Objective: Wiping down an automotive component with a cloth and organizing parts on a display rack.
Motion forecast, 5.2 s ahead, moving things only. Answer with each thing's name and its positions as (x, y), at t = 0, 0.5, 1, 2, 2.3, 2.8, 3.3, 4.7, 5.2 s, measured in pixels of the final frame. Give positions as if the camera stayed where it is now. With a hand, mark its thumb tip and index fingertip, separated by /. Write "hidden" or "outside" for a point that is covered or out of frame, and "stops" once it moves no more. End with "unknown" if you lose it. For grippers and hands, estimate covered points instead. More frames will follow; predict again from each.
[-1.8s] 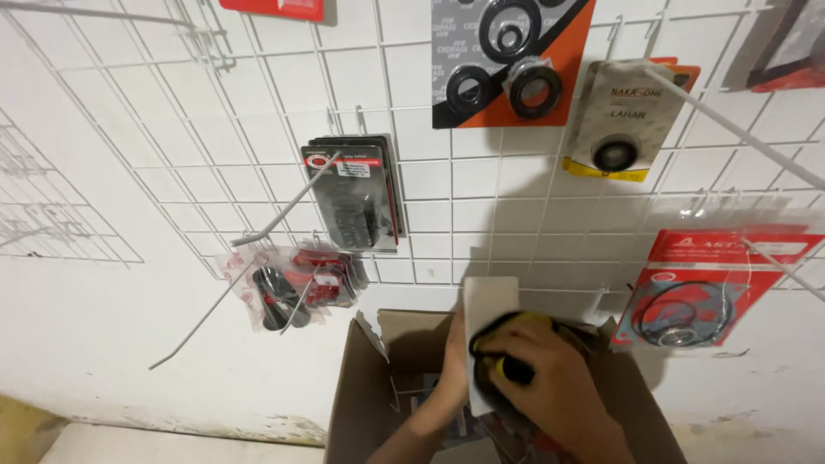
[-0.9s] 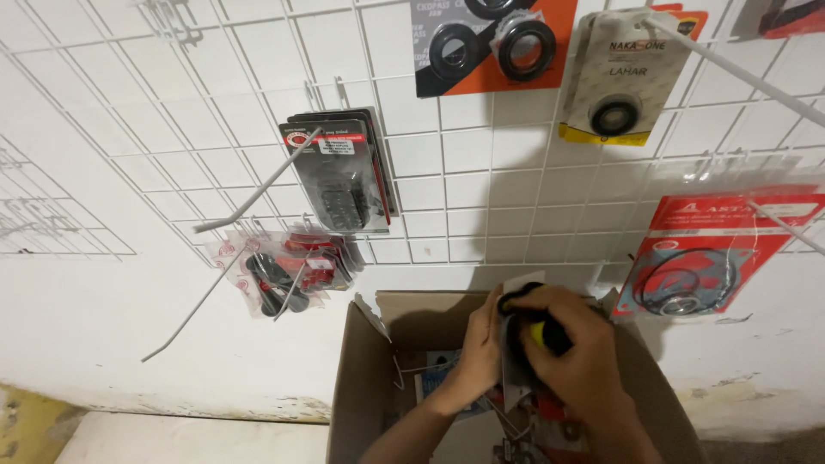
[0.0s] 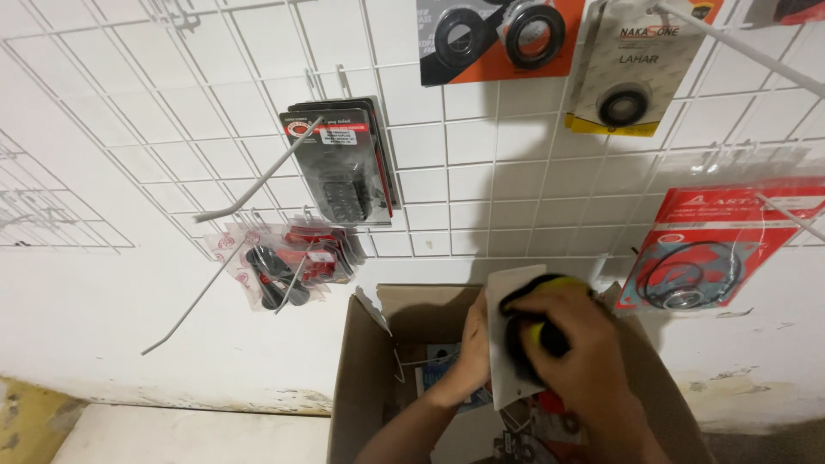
blister pack of black springs: (511, 335) (506, 336) (498, 342) (452, 296) (455, 299) (455, 304) (486, 317) (518, 345) (513, 351)
yellow and gray cloth: (539, 333) (540, 346) (562, 330) (506, 354) (504, 351) (519, 341) (518, 338) (560, 322) (573, 321)
left hand: (498, 305)/(510, 282) (494, 309)/(502, 283) (492, 305)/(510, 292) (492, 305)/(487, 278) (496, 315)/(485, 286) (497, 316)/(476, 284) (495, 315)/(470, 282) (501, 301)/(529, 284) (514, 305)/(538, 299)
right hand: (531, 340)/(519, 309) (530, 354)/(513, 330) (553, 328)/(543, 301) (501, 366)/(486, 344) (498, 364)/(483, 340) (509, 350)/(496, 327) (516, 345)/(498, 325) (554, 325)/(546, 296) (563, 326)/(553, 297)

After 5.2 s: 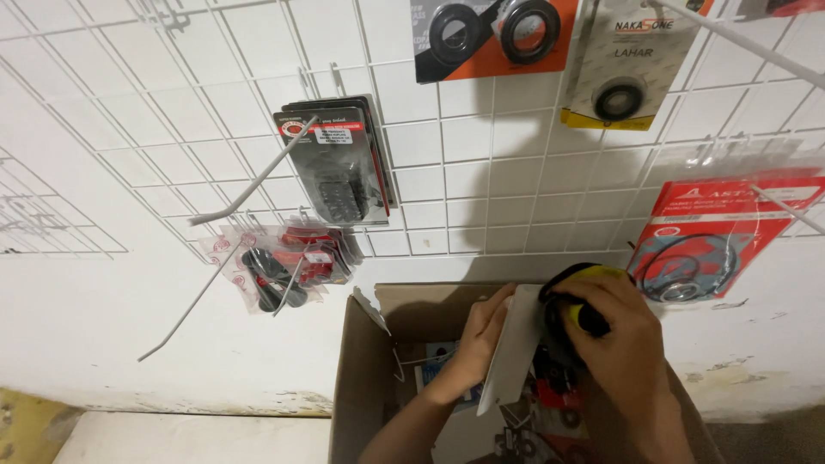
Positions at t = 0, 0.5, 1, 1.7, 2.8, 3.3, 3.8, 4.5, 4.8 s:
blister pack of black springs: (513, 348) (513, 359) (504, 336) (496, 332) (464, 297) (461, 296) (506, 325) (511, 338) (500, 334)
yellow and gray cloth: (572, 317) (553, 331) (539, 347) (538, 363) (520, 347) (514, 340) (525, 343) (536, 343) (553, 329)
left hand: (513, 302)/(537, 295) (521, 307)/(545, 290) (499, 302)/(505, 274) (491, 304)/(509, 288) (502, 322)/(498, 295) (498, 315)/(488, 287) (503, 306)/(505, 280) (503, 298)/(521, 276) (508, 304)/(515, 280)
right hand: (563, 323)/(553, 294) (550, 339)/(537, 305) (530, 357)/(515, 337) (535, 368)/(519, 351) (516, 357)/(500, 334) (515, 350)/(503, 322) (534, 341)/(515, 316) (536, 343)/(520, 322) (548, 329)/(533, 299)

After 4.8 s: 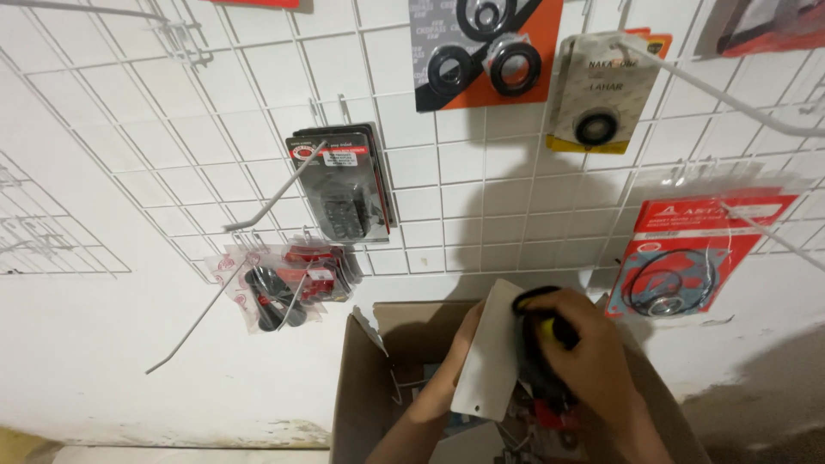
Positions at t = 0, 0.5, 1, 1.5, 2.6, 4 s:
blister pack of black springs: (494, 351) (488, 348) (492, 366) (496, 344) (514, 363) (485, 321)
yellow and gray cloth: (544, 342) (548, 344) (553, 335) (534, 361) (552, 329) (543, 338)
left hand: (501, 321)/(507, 298) (498, 318)/(509, 296) (494, 328)/(509, 306) (506, 321)/(524, 298) (520, 315)/(540, 307) (485, 316)/(500, 311)
right hand: (539, 342)/(524, 314) (547, 347)/(528, 322) (553, 336)/(538, 310) (537, 368)/(516, 350) (553, 330)/(545, 299) (537, 353)/(519, 331)

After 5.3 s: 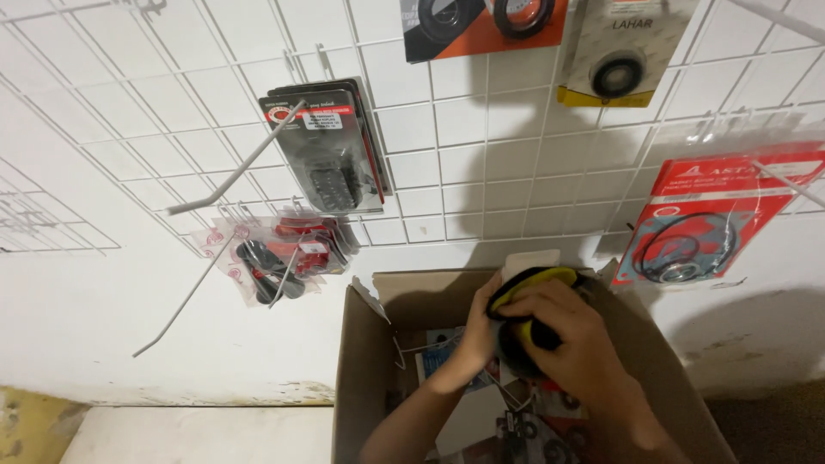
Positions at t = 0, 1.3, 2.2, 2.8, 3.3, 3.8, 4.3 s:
blister pack of black springs: (518, 303) (482, 275) (493, 323) (469, 282) (513, 327) (513, 316) (497, 292)
yellow and gray cloth: (526, 322) (598, 313) (512, 287) (501, 299) (535, 277) (533, 263) (565, 261)
left hand: (507, 279)/(528, 269) (437, 255)/(449, 238) (476, 291)/(502, 281) (443, 280)/(472, 249) (490, 306)/(517, 266) (504, 303)/(519, 286) (449, 271)/(488, 256)
right hand: (522, 325)/(506, 310) (616, 358)/(593, 283) (514, 320)/(506, 273) (505, 322)/(507, 280) (531, 288)/(542, 248) (539, 279)/(537, 236) (571, 267)/(566, 236)

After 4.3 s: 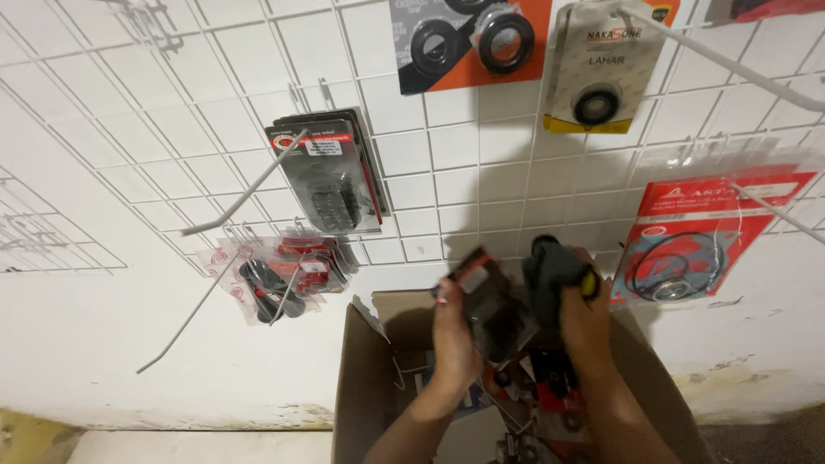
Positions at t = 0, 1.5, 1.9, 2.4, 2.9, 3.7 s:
blister pack of black springs: (490, 307) (443, 292) (406, 299) (244, 298) (244, 297) (321, 207)
yellow and gray cloth: (557, 277) (469, 433) stops
left hand: (444, 287)/(482, 272) (440, 277)/(444, 255) (403, 306)/(397, 284) (154, 254)/(187, 241) (155, 237)/(188, 220) (274, 170)/(285, 161)
right hand: (563, 283)/(556, 253) (513, 359)/(489, 346) (452, 288)/(433, 252) (248, 227)/(247, 204) (236, 228)/(230, 211) (338, 172)/(337, 147)

